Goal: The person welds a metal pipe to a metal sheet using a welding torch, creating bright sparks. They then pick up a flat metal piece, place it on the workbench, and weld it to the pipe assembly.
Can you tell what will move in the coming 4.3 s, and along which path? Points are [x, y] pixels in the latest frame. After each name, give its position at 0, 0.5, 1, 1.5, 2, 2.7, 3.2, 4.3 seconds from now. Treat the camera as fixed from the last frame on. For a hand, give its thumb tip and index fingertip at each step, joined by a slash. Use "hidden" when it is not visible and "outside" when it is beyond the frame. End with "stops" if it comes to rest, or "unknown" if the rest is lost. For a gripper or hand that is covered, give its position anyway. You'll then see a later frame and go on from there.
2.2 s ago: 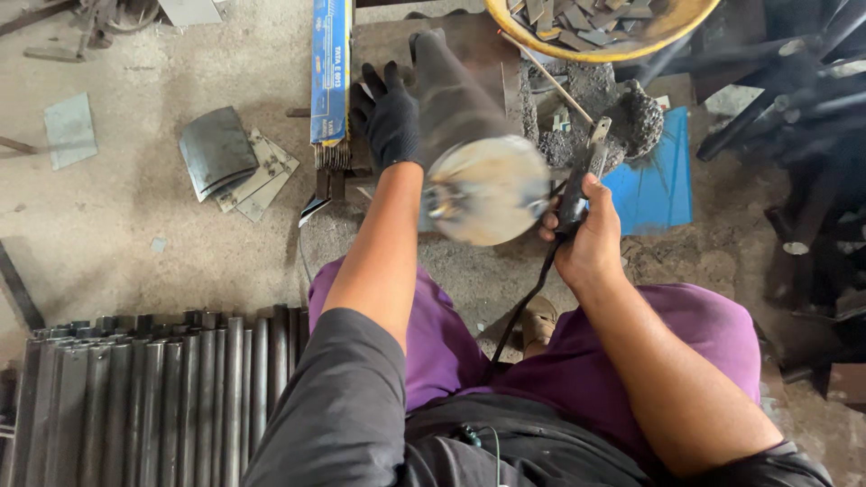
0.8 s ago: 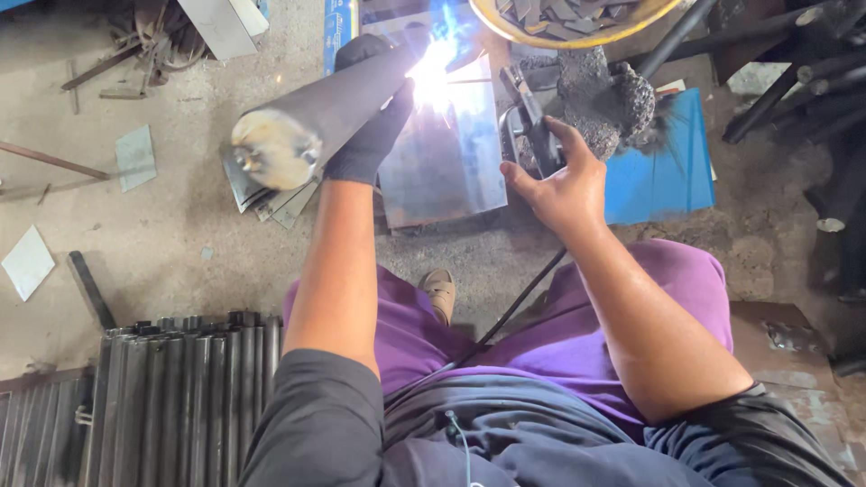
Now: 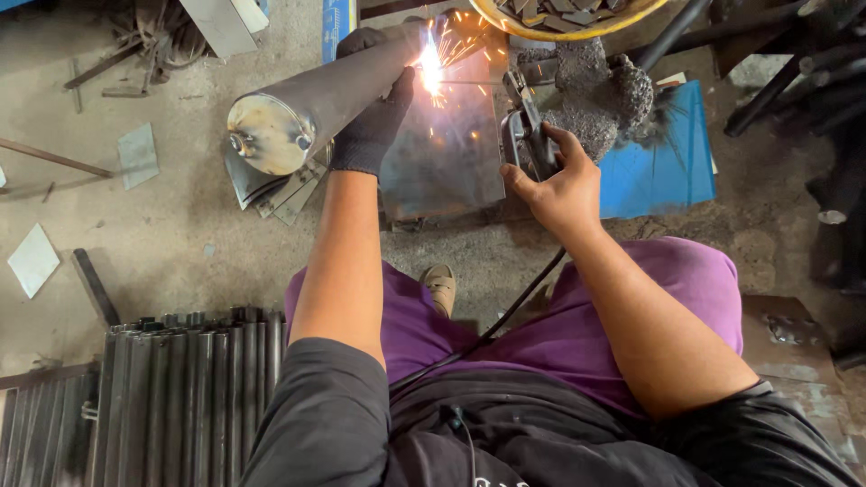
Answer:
long steel pipe with capped end: [341, 89] [331, 91] [330, 90] [327, 92] stops

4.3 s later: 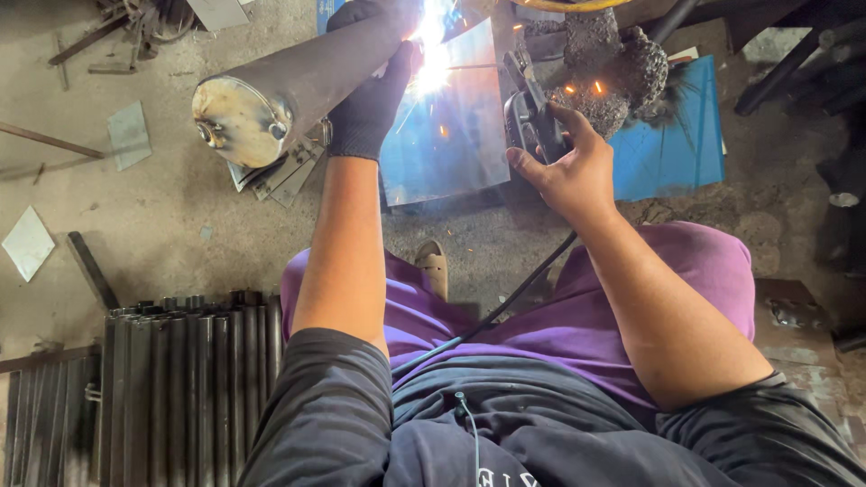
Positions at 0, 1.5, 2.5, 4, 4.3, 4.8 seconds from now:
welding electrode holder: [534, 108] [495, 139] [471, 137] [478, 134] [478, 131] [500, 108]
long steel pipe with capped end: [318, 72] outside outside hidden hidden hidden
flat rectangular steel plate: [442, 119] [476, 101] [502, 95] [501, 96] [497, 94] [493, 98]
left hand: [411, 48]/[384, 23] [437, 158]/[438, 169] [471, 173]/[469, 175] [476, 174]/[470, 174] [472, 175]/[470, 174] [472, 179]/[465, 179]
right hand: [512, 155]/[555, 105] [513, 165]/[510, 124] [499, 170]/[490, 140] [504, 166]/[495, 136] [503, 164]/[497, 132] [520, 144]/[522, 109]

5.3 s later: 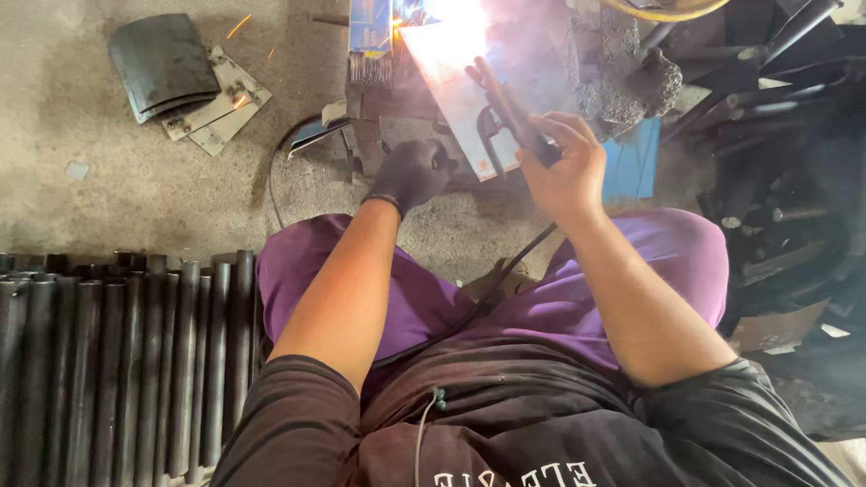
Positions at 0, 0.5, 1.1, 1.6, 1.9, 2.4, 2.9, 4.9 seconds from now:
welding electrode holder: [511, 114] [504, 119] [503, 119] [483, 133] [493, 133] [594, 137] [770, 290] hidden
flat rectangular steel plate: [484, 88] [488, 86] [490, 89] [487, 75] [488, 89] [476, 84] [473, 101] [519, 5]
left hand: [455, 166]/[443, 164] [456, 170]/[443, 170] [457, 170]/[441, 168] [455, 170]/[438, 165] [450, 174]/[431, 173] [422, 149]/[415, 142] [472, 179]/[464, 177] outside
right hand: [525, 150]/[534, 117] [519, 156]/[527, 124] [519, 157]/[526, 126] [505, 167]/[503, 142] [514, 164]/[513, 139] [590, 145]/[608, 104] [824, 326]/[758, 287] [595, 281]/[575, 240]

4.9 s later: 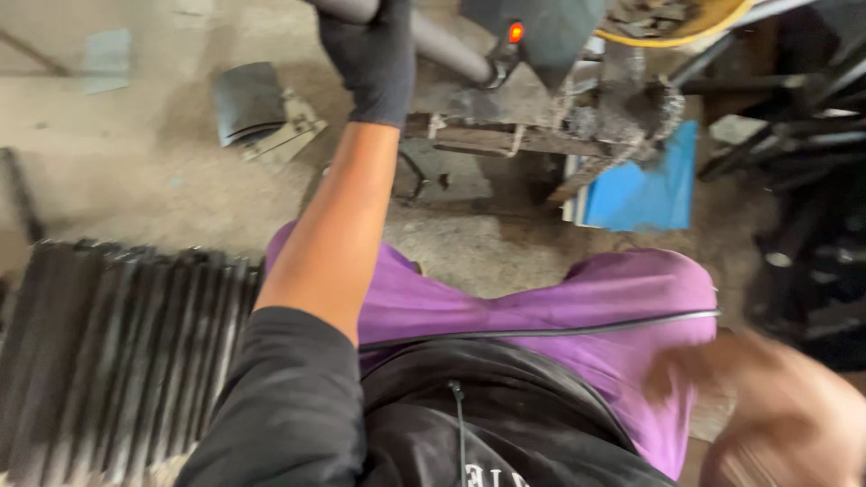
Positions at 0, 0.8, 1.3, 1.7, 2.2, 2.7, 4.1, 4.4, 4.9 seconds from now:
welding electrode holder: hidden outside [703, 125] [602, 124] [587, 124] [560, 125] [551, 122] stops
long steel pipe with capped end: [386, 24] [330, 32] [306, 58] [302, 104] [298, 113] [285, 92] [296, 100] stops
flat rectangular steel plate: [541, 30] [538, 34] [532, 27] [524, 41] [526, 47] [506, 46] hidden hidden hidden
left hand: outside [413, 25]/[390, 15] [382, 37]/[359, 39] [360, 65]/[335, 70] [341, 89]/[321, 85] [281, 82]/[275, 73] [293, 90]/[288, 85] stops
right hand: [622, 293]/[602, 250] outside [684, 186]/[717, 105] [580, 178]/[631, 122] [560, 171]/[608, 124] [537, 191]/[585, 133] [526, 178]/[575, 122] stops

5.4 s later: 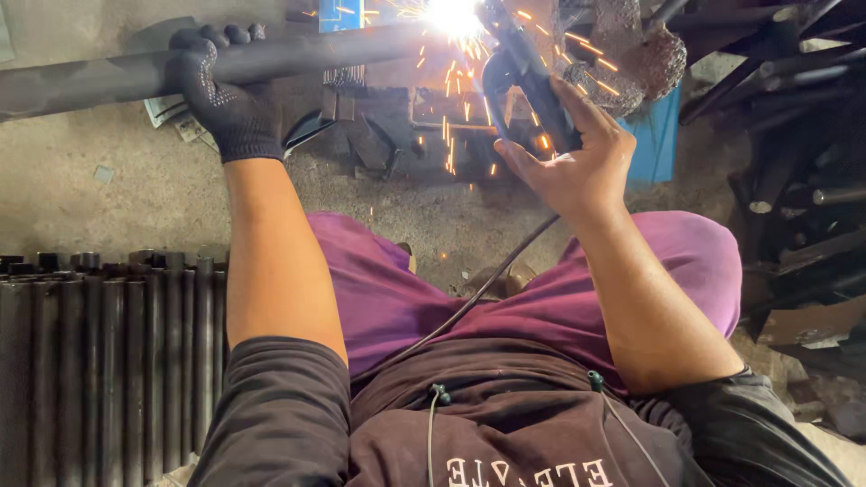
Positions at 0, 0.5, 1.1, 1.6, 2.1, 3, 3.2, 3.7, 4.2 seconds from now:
welding electrode holder: [532, 78] [535, 78] [530, 78] [530, 79] [532, 79] [552, 73] stops
long steel pipe with capped end: [216, 65] [213, 66] [214, 66] [214, 65] [218, 63] [223, 43] [228, 37] [226, 36] [232, 11]
left hand: [203, 51]/[196, 42] [203, 48]/[191, 34] [202, 52]/[194, 43] [201, 48]/[190, 35] [211, 50]/[203, 41] [238, 23]/[215, 10] [263, 15]/outside [277, 18]/outside outside
right hand: [504, 145]/[556, 77] [505, 142]/[559, 70] [501, 144]/[556, 78] [501, 146]/[554, 76] [504, 143]/[555, 78] [526, 140]/[577, 73] [525, 136]/[577, 71] [523, 134]/[575, 73] [525, 131]/[568, 70]

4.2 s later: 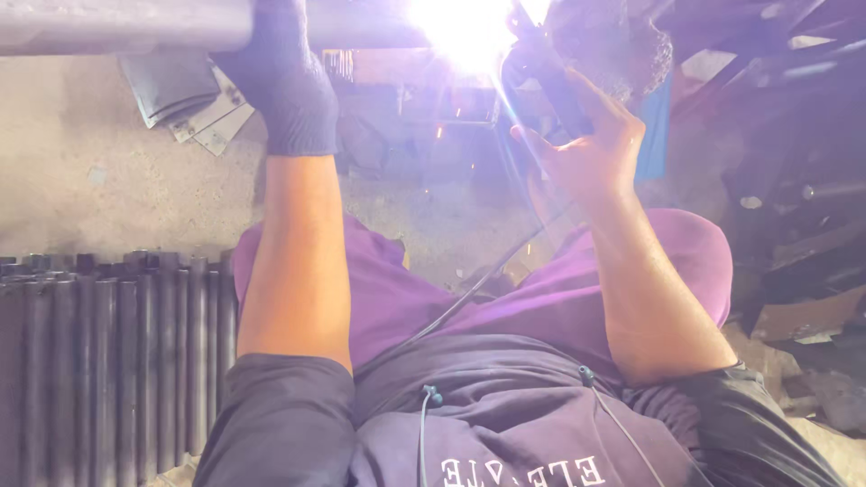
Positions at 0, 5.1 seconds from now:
welding electrode holder: [545, 68] [487, 110]
long steel pipe with capped end: [223, 19] outside
right hand: [519, 129]/[561, 67] [468, 166]/[510, 114]

